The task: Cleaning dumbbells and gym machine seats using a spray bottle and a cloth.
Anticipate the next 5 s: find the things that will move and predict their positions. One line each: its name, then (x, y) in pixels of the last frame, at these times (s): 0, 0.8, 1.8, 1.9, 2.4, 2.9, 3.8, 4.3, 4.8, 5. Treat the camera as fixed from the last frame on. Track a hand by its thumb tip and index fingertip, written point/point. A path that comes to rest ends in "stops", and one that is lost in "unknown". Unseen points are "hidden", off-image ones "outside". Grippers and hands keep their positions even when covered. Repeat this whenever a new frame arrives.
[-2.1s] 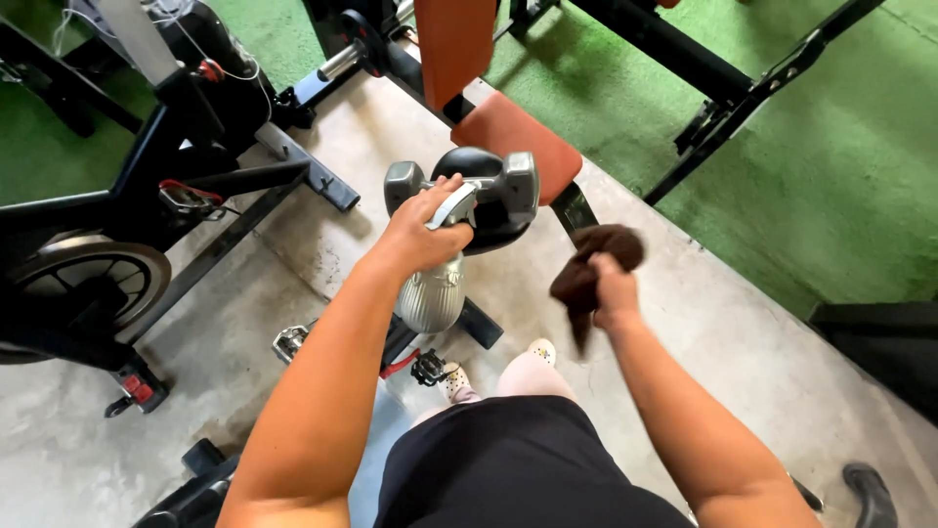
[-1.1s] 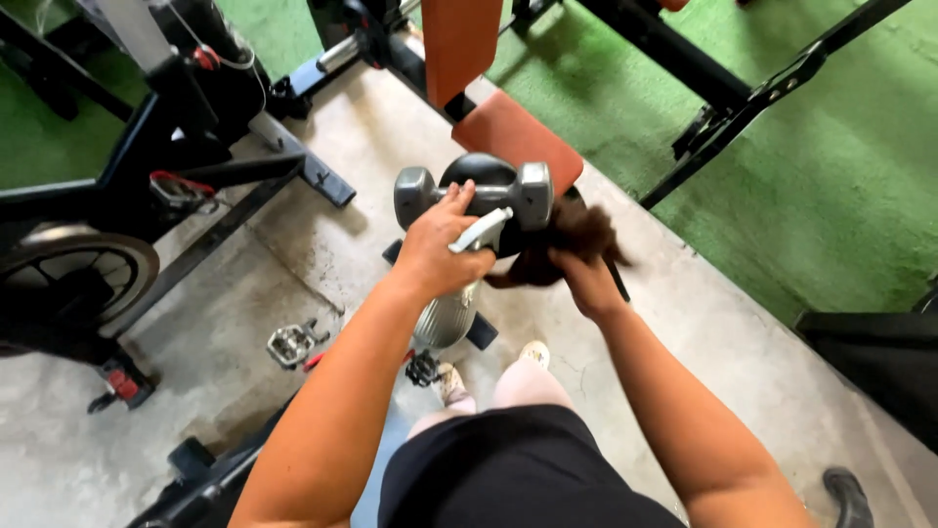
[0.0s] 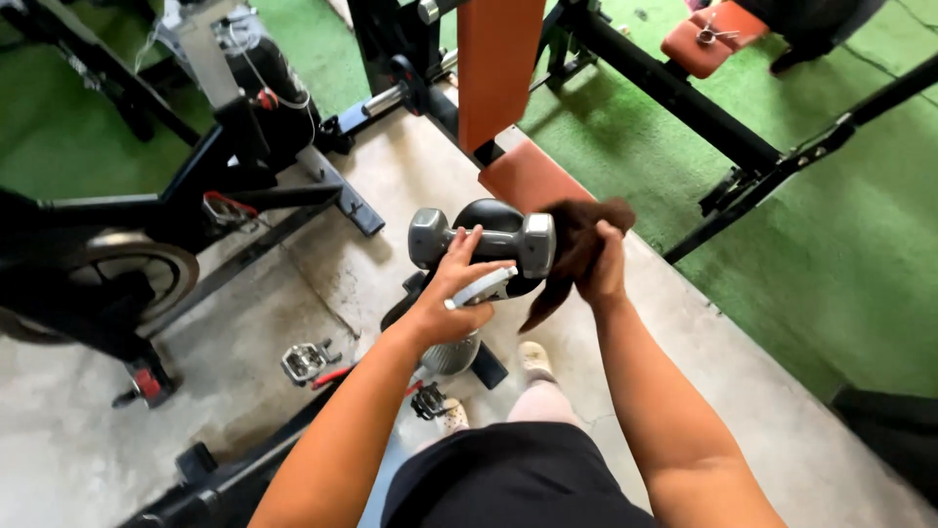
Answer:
grey spray bottle: (460, 326) (501, 336) (452, 304) (438, 303) (451, 313) (431, 299) (438, 296) (425, 279) (454, 292) (453, 283)
brown cloth: (577, 246) (540, 202) (532, 148) (529, 147) (553, 150) (543, 181) (498, 136) (512, 257) (526, 271) (525, 292)
grey hex dumbbell marked 7: (482, 242) (463, 237) (483, 199) (476, 199) (487, 218) (471, 191) (484, 231) (487, 194) (520, 213) (514, 203)
left hand: (483, 307)/(509, 272) (525, 304)/(492, 237) (470, 263)/(477, 208) (462, 269)/(483, 205) (462, 308)/(489, 234) (452, 273)/(439, 166) (454, 290)/(468, 204) (443, 267)/(458, 184) (479, 279)/(511, 215) (469, 272)/(499, 207)
right hand: (601, 223)/(569, 206) (540, 217)/(515, 204) (508, 178)/(498, 174) (503, 174)/(490, 168) (527, 157)/(507, 157) (492, 199)/(495, 183) (491, 161)/(480, 155) (483, 270)/(491, 233) (481, 256)/(487, 224) (492, 283)/(504, 254)

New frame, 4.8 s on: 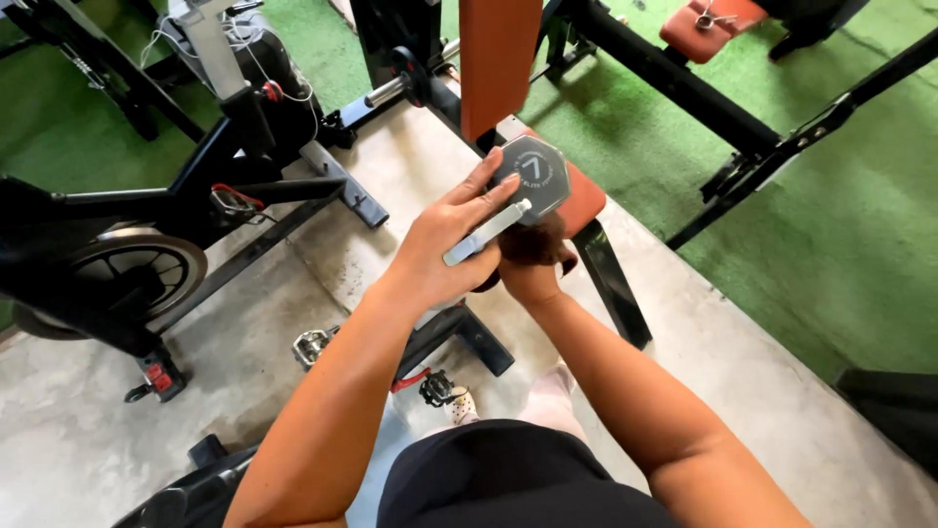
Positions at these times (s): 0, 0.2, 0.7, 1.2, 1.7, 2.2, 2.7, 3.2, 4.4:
grey spray bottle: (466, 255) (465, 247) (472, 261) (471, 263) (468, 260) (463, 263) (469, 275) (452, 260) (416, 246)
brown cloth: (533, 245) (533, 265) (530, 134) (564, 125) (526, 154) (550, 192) (523, 215) (535, 238) (515, 218)
grey hex dumbbell marked 7: (528, 183) (521, 173) (514, 209) (517, 187) (501, 191) (502, 178) (487, 172) (503, 174) (478, 170)
left hand: (490, 244)/(521, 178) (480, 238)/(509, 171) (492, 259)/(514, 185) (487, 261)/(509, 184) (483, 253)/(494, 167) (474, 241)/(473, 157) (480, 245)/(468, 154) (474, 243)/(491, 163) (433, 238)/(459, 177)
right hand: (489, 232)/(495, 199) (501, 256)/(512, 228) (506, 174)/(514, 155) (557, 66)/(543, 76) (492, 95)/(485, 101) (536, 216)/(522, 192) (482, 247)/(483, 196) (495, 268)/(498, 214) (473, 239)/(480, 180)

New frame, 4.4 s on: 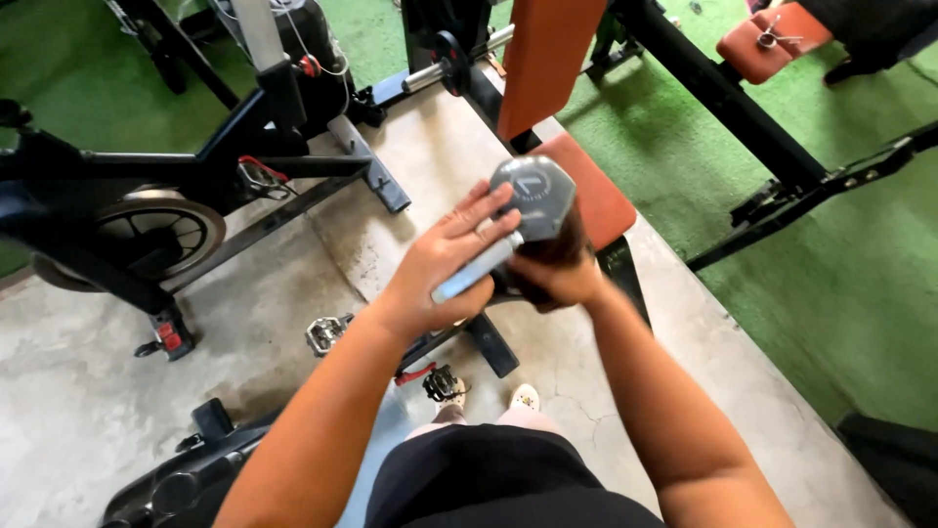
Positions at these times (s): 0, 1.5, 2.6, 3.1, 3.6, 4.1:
grey spray bottle: (462, 285) (464, 294) (486, 301) (475, 284) (475, 282) (421, 357)
brown cloth: (557, 249) (600, 154) (563, 162) (566, 256) (517, 345) (492, 359)
grey hex dumbbell marked 7: (531, 202) (521, 213) (514, 219) (532, 199) (538, 211) (526, 290)
left hand: (479, 275)/(517, 220) (487, 285)/(519, 228) (509, 296)/(539, 249) (491, 284)/(529, 246) (489, 284)/(525, 247) (437, 369)/(482, 335)
right hand: (510, 266)/(525, 204) (586, 101)/(615, 72) (544, 179)/(548, 151) (559, 245)/(553, 218) (588, 285)/(522, 279) (544, 262)/(502, 257)

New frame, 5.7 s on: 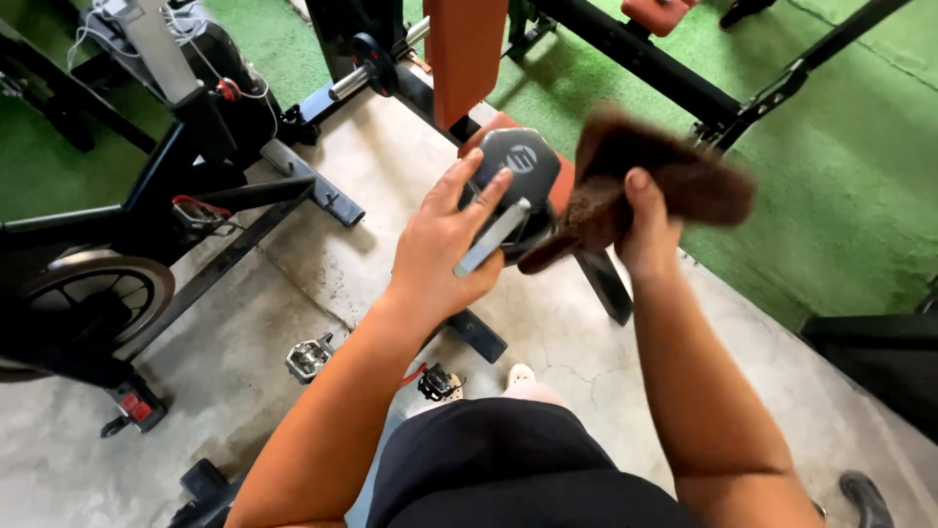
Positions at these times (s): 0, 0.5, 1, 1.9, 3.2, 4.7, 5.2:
grey spray bottle: (484, 249) (471, 278) (500, 263) (488, 250) (458, 240) outside outside
brown cloth: (638, 176) (484, 113) (572, 131) (551, 148) (547, 205) (451, 527) outside
grey hex dumbbell marked 7: (516, 176) (491, 211) (523, 155) (510, 157) (510, 164) outside outside
left hand: (491, 249)/(512, 172) (494, 272)/(451, 154) (511, 264)/(507, 171) (494, 246)/(489, 158) (469, 241)/(485, 155) outside outside
right hand: (632, 176)/(622, 160) (465, 132)/(501, 142) (602, 87)/(573, 96) (591, 115)/(559, 114) (481, 214)/(505, 160) outside outside

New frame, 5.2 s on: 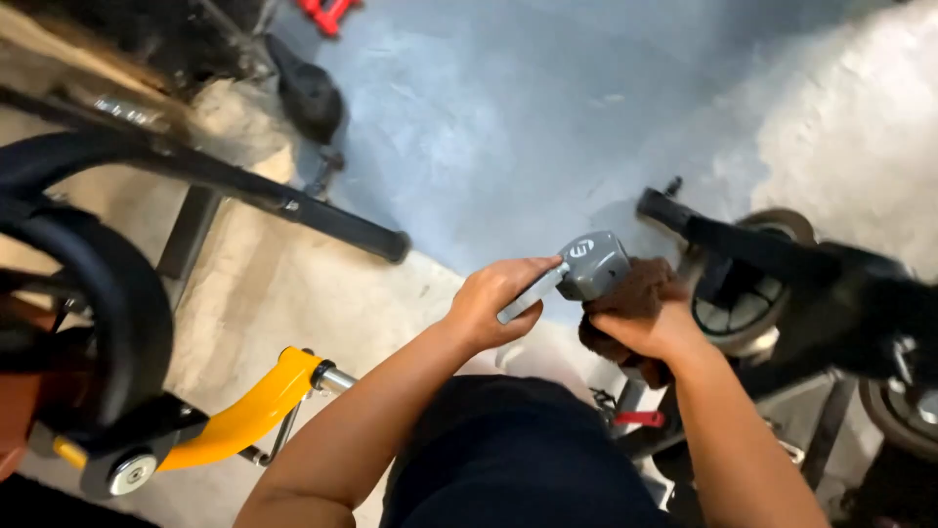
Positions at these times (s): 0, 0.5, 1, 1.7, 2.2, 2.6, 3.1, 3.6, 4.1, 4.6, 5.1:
grey spray bottle: (525, 299) (460, 141) outside outside outside outside outside outside outside outside (363, 43)
brown cloth: (630, 305) (549, 135) outside outside outside outside outside (332, 30) (299, 42) (318, 7) (334, 65)
grey hex dumbbell marked 7: (596, 271) (501, 126) outside outside outside outside outside (316, 32) (301, 30) (282, 28) (282, 28)
left hand: (536, 307)/(561, 261) (469, 144)/(479, 112) outside outside outside outside outside outside/(303, 7) outside/(285, 2) outside/(321, 22) (361, 38)/(358, 67)
right hand: (590, 302)/(596, 295) (532, 166)/(525, 149) (522, 21)/(527, 21) outside outside outside outside (334, 42)/(338, 41) (303, 43)/(304, 40) (323, 8)/(324, 9) (343, 63)/(338, 67)

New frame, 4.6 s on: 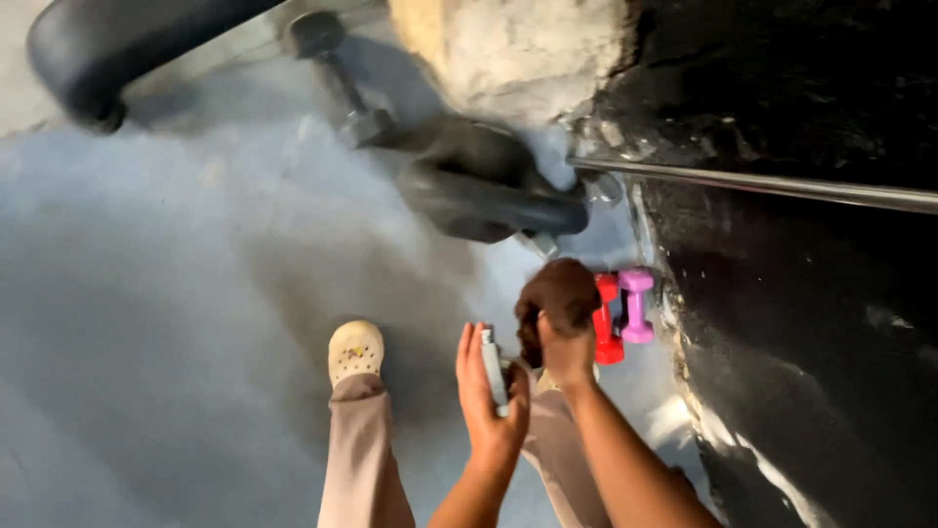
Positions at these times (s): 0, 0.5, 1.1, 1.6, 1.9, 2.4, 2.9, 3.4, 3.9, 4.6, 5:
grey spray bottle: (495, 374) (333, 396) (219, 172) (190, 243) (59, 408) hidden hidden hidden hidden hidden hidden
brown cloth: (557, 301) (411, 275) (379, 41) (402, 91) (314, 250) outside hidden hidden hidden hidden hidden
smaller grey hex dumbbell: (340, 81) (340, 81) (342, 43) (378, 64) (279, 245) outside hidden hidden hidden hidden hidden
left hand: (515, 372)/(479, 325) (353, 393)/(300, 345) (242, 189)/(182, 128) (219, 254)/(158, 206) (79, 404)/(25, 355) unknown
right hand: (547, 309)/(549, 305) (394, 297)/(409, 275) (370, 60)/(390, 46) (387, 111)/(400, 86) (308, 294)/(316, 258) outside unknown

